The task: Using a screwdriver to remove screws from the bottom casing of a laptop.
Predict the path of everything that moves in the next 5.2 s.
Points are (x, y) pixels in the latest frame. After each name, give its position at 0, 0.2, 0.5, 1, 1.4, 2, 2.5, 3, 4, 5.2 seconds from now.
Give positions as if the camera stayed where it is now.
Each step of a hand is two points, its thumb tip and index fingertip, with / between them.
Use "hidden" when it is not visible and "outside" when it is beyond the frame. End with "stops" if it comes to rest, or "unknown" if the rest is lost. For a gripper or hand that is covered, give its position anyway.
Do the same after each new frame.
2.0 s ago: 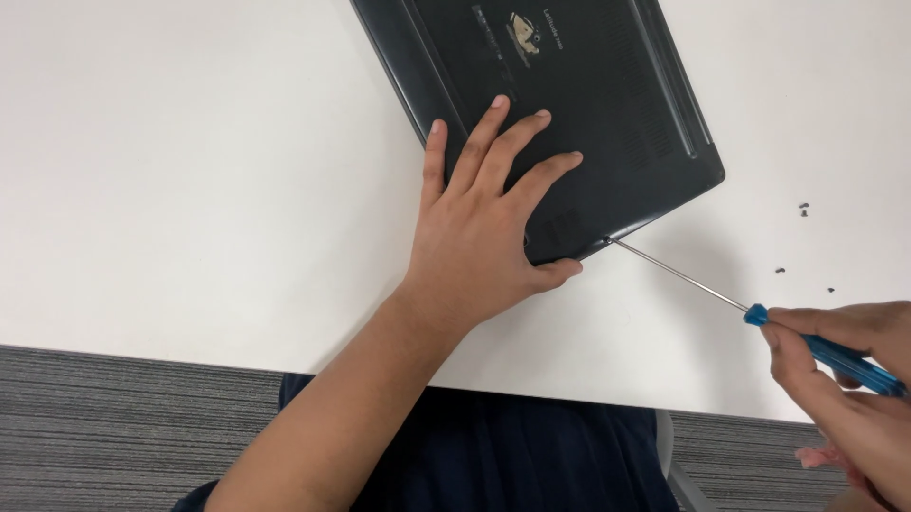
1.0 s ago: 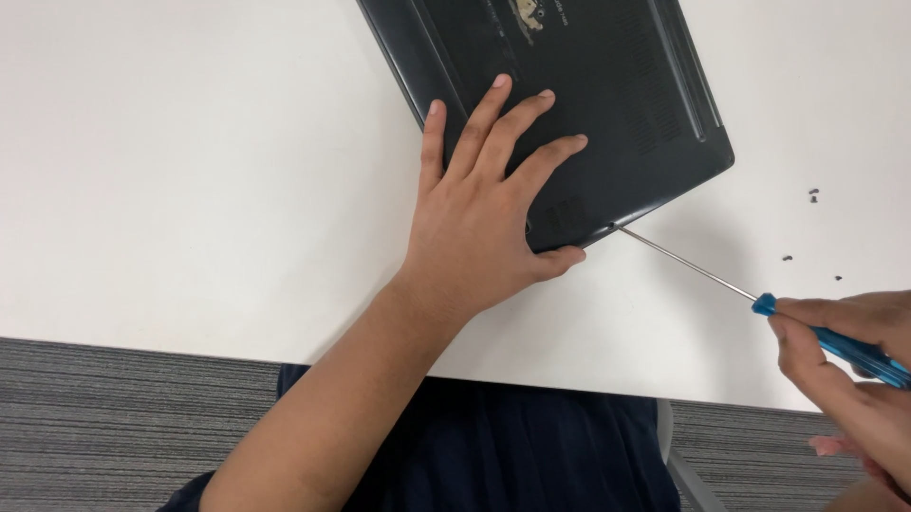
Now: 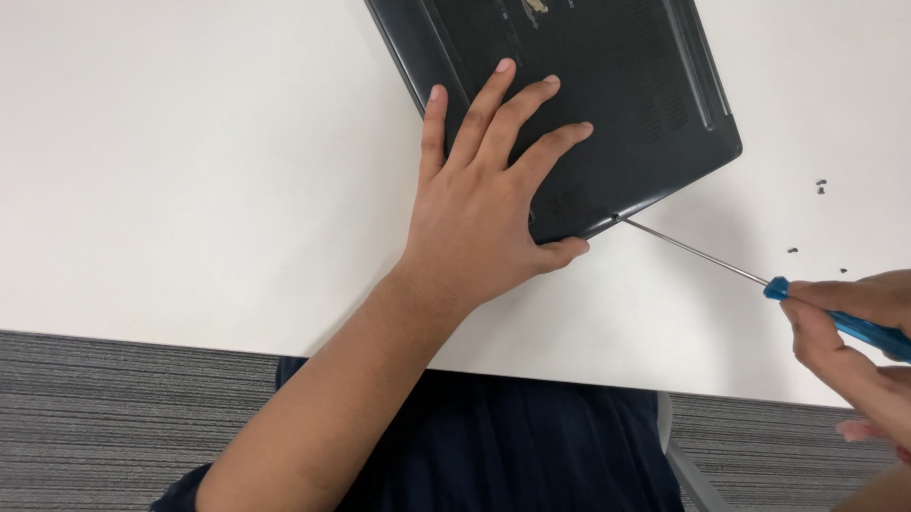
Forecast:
blue-handled screwdriver: (772, 286) (772, 286) (766, 285) (747, 246) (756, 260) (778, 235) (757, 228) (758, 236) (783, 242) (776, 270)
small black screw: (616, 216) (616, 216) (616, 216) (616, 216) hidden hidden hidden hidden hidden (638, 238)
left hand: (580, 254)/(586, 140) (580, 254)/(585, 139) (579, 251)/(584, 135) (610, 229)/(644, 171) (727, 279)/(733, 250) (742, 254)/(764, 237) (735, 239)/(737, 222) (735, 245)/(755, 233) (719, 250)/(735, 235) (708, 134)/(810, 101)
right hand: (812, 359)/(808, 333) (818, 363)/(809, 337) (802, 362)/(793, 340) (730, 286)/(756, 260) (750, 252)/(765, 258) (762, 263)/(787, 238) (803, 254)/(792, 216) (762, 227)/(792, 251) (780, 253)/(785, 221) (754, 296)/(802, 296)

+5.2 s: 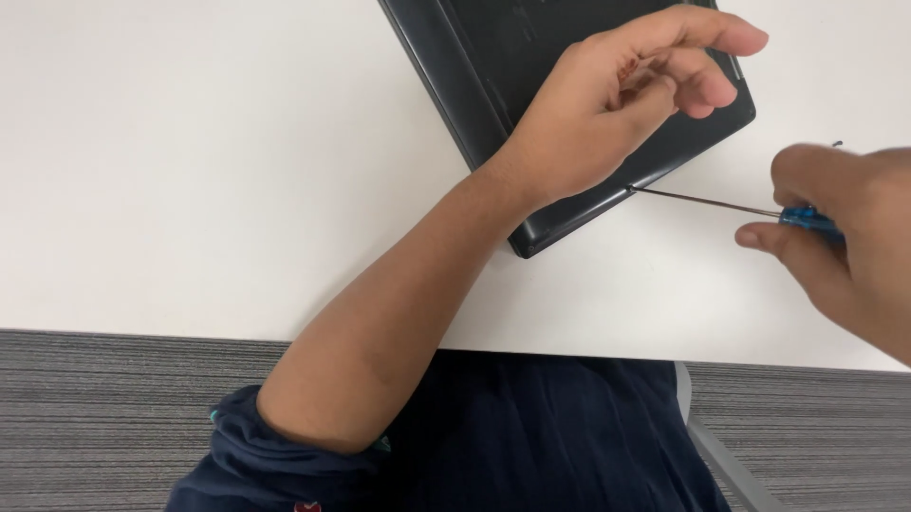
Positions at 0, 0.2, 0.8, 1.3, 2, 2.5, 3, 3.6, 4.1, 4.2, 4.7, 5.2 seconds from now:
blue-handled screwdriver: (762, 212) (752, 210) (756, 197) (746, 179) (743, 225) (709, 198) (718, 204) (743, 240) stops
left hand: (678, 83)/(753, 36) (670, 86)/(739, 54) (688, 189)/(779, 95) (689, 181)/(715, 145) (637, 102)/(703, 36) (652, 95)/(712, 50) (650, 98)/(709, 66) (651, 175)/(643, 169) (659, 178)/(655, 169) (660, 182)/(663, 160) (639, 179)/(655, 157) (615, 176)/(648, 152)
right hand: (745, 240)/(788, 231) (722, 234)/(796, 237) (756, 164)/(777, 188) (766, 223)/(771, 180) (775, 218)/(733, 232) (804, 211)/(734, 183) (742, 209)/(732, 236) (740, 254)/(703, 244) (739, 258)/(704, 243) (736, 259)/(703, 243) (725, 254)/(703, 239) (724, 260)/(708, 241)

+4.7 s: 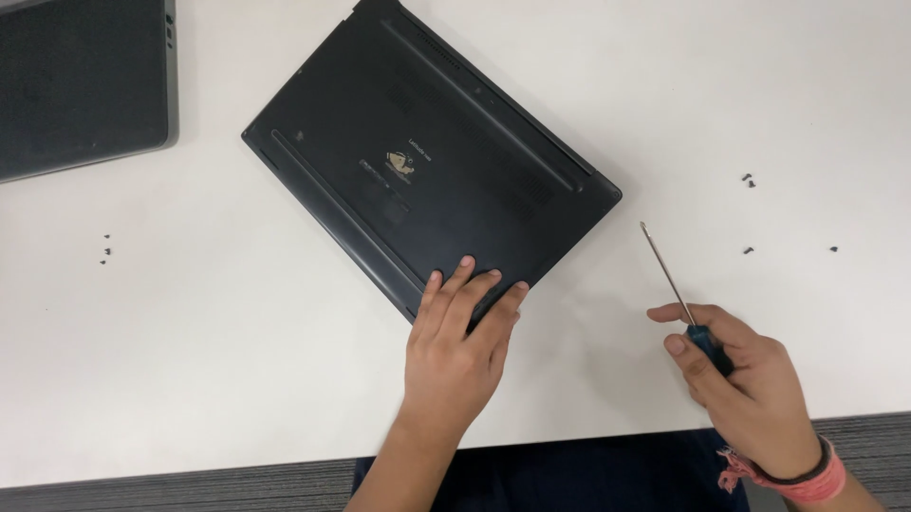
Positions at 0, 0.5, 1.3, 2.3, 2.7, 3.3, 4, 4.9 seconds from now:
blue-handled screwdriver: (686, 309) (689, 315) (661, 326) (674, 347) (671, 352) (678, 346) (819, 191) (768, 181)
small black screw: hidden hidden hidden (513, 302) (542, 331) (588, 376) hidden (576, 352)
left hand: (520, 311)/(521, 292) (502, 315)/(520, 286) (512, 314)/(516, 286) (504, 302)/(500, 301) (500, 298)/(498, 293) (578, 376)/(570, 360) (581, 333)/(571, 324) (531, 414)/(533, 400)
right hand: (669, 336)/(656, 318) (670, 343)/(658, 321) (643, 353)/(639, 334) (653, 370)/(653, 349) (651, 373)/(654, 353) (655, 367)/(655, 345) (807, 279)/(812, 266) (751, 224)/(747, 221)

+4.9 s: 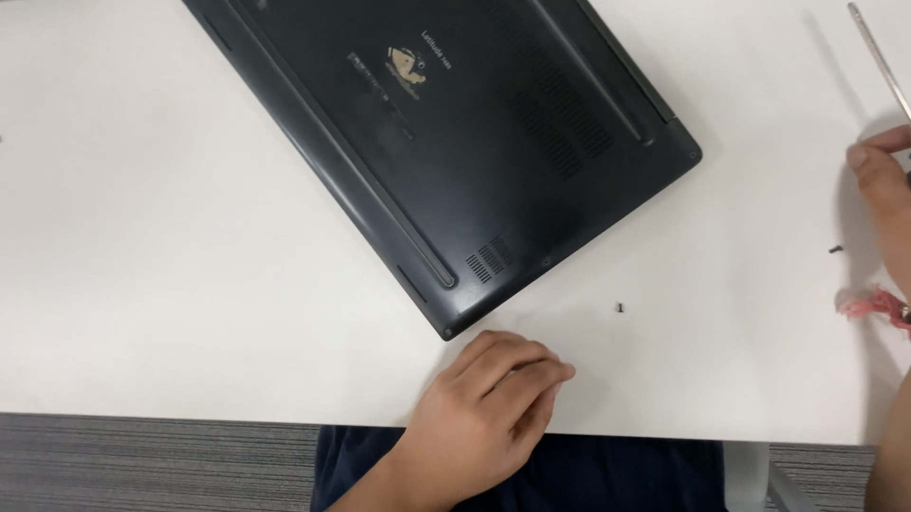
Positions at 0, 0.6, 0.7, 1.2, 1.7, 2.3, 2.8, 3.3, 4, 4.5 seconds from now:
blue-handled screwdriver: (902, 100) (594, 416) (581, 441) (588, 424) (591, 263) (566, 249) (575, 245) (583, 248) (561, 263) (573, 268)
small black screw: hidden hidden hidden hidden (552, 278) (542, 278) (533, 277) (522, 275) (510, 279) (506, 286)
left hand: (558, 388)/(563, 374) (546, 409)/(554, 395) (539, 412)/(545, 404) (534, 410)/(541, 394) (387, 347)/(391, 333) (385, 338)/(387, 323) (386, 338)/(388, 323) (390, 340)/(390, 325) (387, 335)/(389, 323) (383, 334)/(387, 321)
right hand: (856, 158)/(848, 154) (596, 403)/(598, 385) (581, 416)/(591, 403) (578, 398)/(588, 383) (584, 287)/(604, 266) (588, 285)/(611, 270) (579, 279)/(590, 261) (563, 267)/(577, 250) (550, 262)/(566, 253) (554, 280)/(565, 251)

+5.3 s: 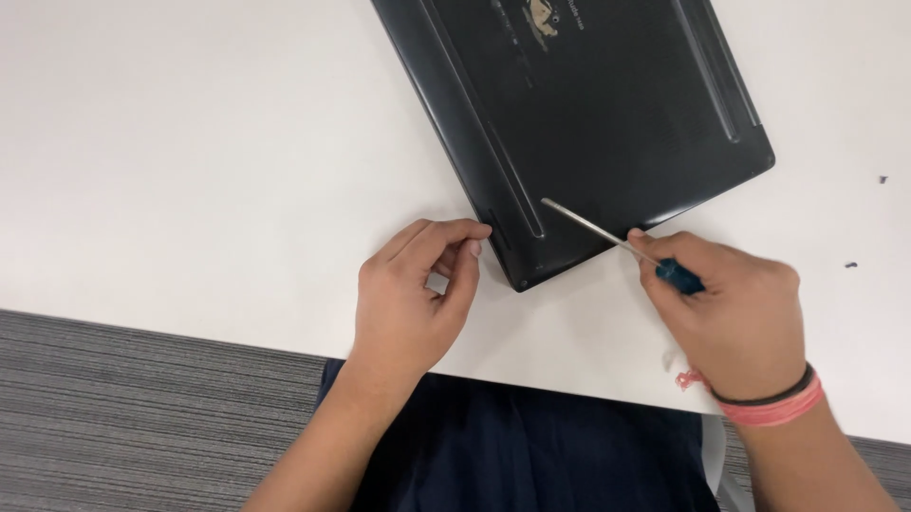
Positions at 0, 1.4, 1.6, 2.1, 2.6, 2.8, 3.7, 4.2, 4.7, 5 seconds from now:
blue-handled screwdriver: (631, 249) (786, 297) (787, 296) (749, 259) (743, 252) (741, 273) (729, 253) (726, 265) (744, 304) (753, 308)
small black screw: hidden (611, 231) (611, 231) (609, 232) hidden hidden hidden (617, 253) (609, 244) (609, 235)
left hand: (474, 243)/(485, 230) (503, 282)/(494, 232) (504, 281)/(494, 232) (552, 264)/(555, 218) (697, 265)/(721, 244) (687, 273)/(715, 250) (691, 261)/(709, 244) (595, 103)/(640, 67) (581, 87)/(621, 64) (578, 84)/(620, 71)
right hand: (642, 258)/(646, 243) (792, 345)/(802, 295) (820, 339)/(803, 293) (765, 310)/(751, 243) (768, 285)/(757, 241) (765, 321)/(765, 275) (767, 292)/(773, 250) (794, 300)/(765, 267) (766, 345)/(779, 301) (763, 358)/(779, 309)

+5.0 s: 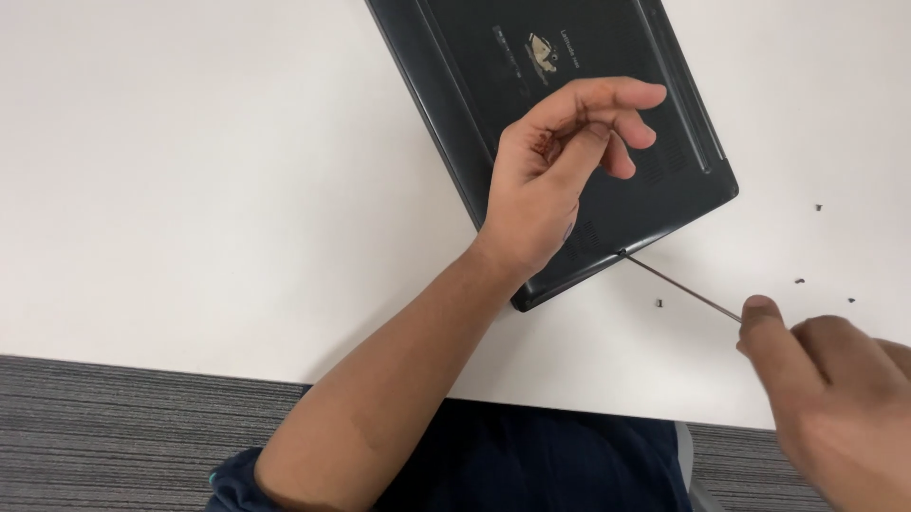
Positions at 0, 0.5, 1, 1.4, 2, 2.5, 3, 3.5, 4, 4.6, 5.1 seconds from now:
blue-handled screwdriver: (736, 317) (736, 309) (729, 290) (779, 272) (618, 221) (601, 221) (598, 231) (618, 240) (764, 215) (727, 334) (708, 315)
left hand: (604, 121)/(646, 111) (604, 127)/(653, 120) (604, 136)/(656, 131) (598, 122)/(647, 121) (548, 110)/(589, 105) (530, 100)/(544, 67) (484, 84)/(477, 45) (443, 44)/(459, 21) (587, 90)/(595, 76) (637, 245)/(647, 209) (655, 247)/(676, 216)
right hand: (749, 360)/(757, 317) (731, 326)/(782, 346) (733, 308)/(773, 311) (764, 299)/(763, 289) (631, 252)/(643, 245) (635, 245)/(641, 238) (630, 244)/(642, 240) (634, 258)/(646, 251) (757, 268)/(769, 231) (735, 361)/(752, 351) (726, 337)/(738, 338)

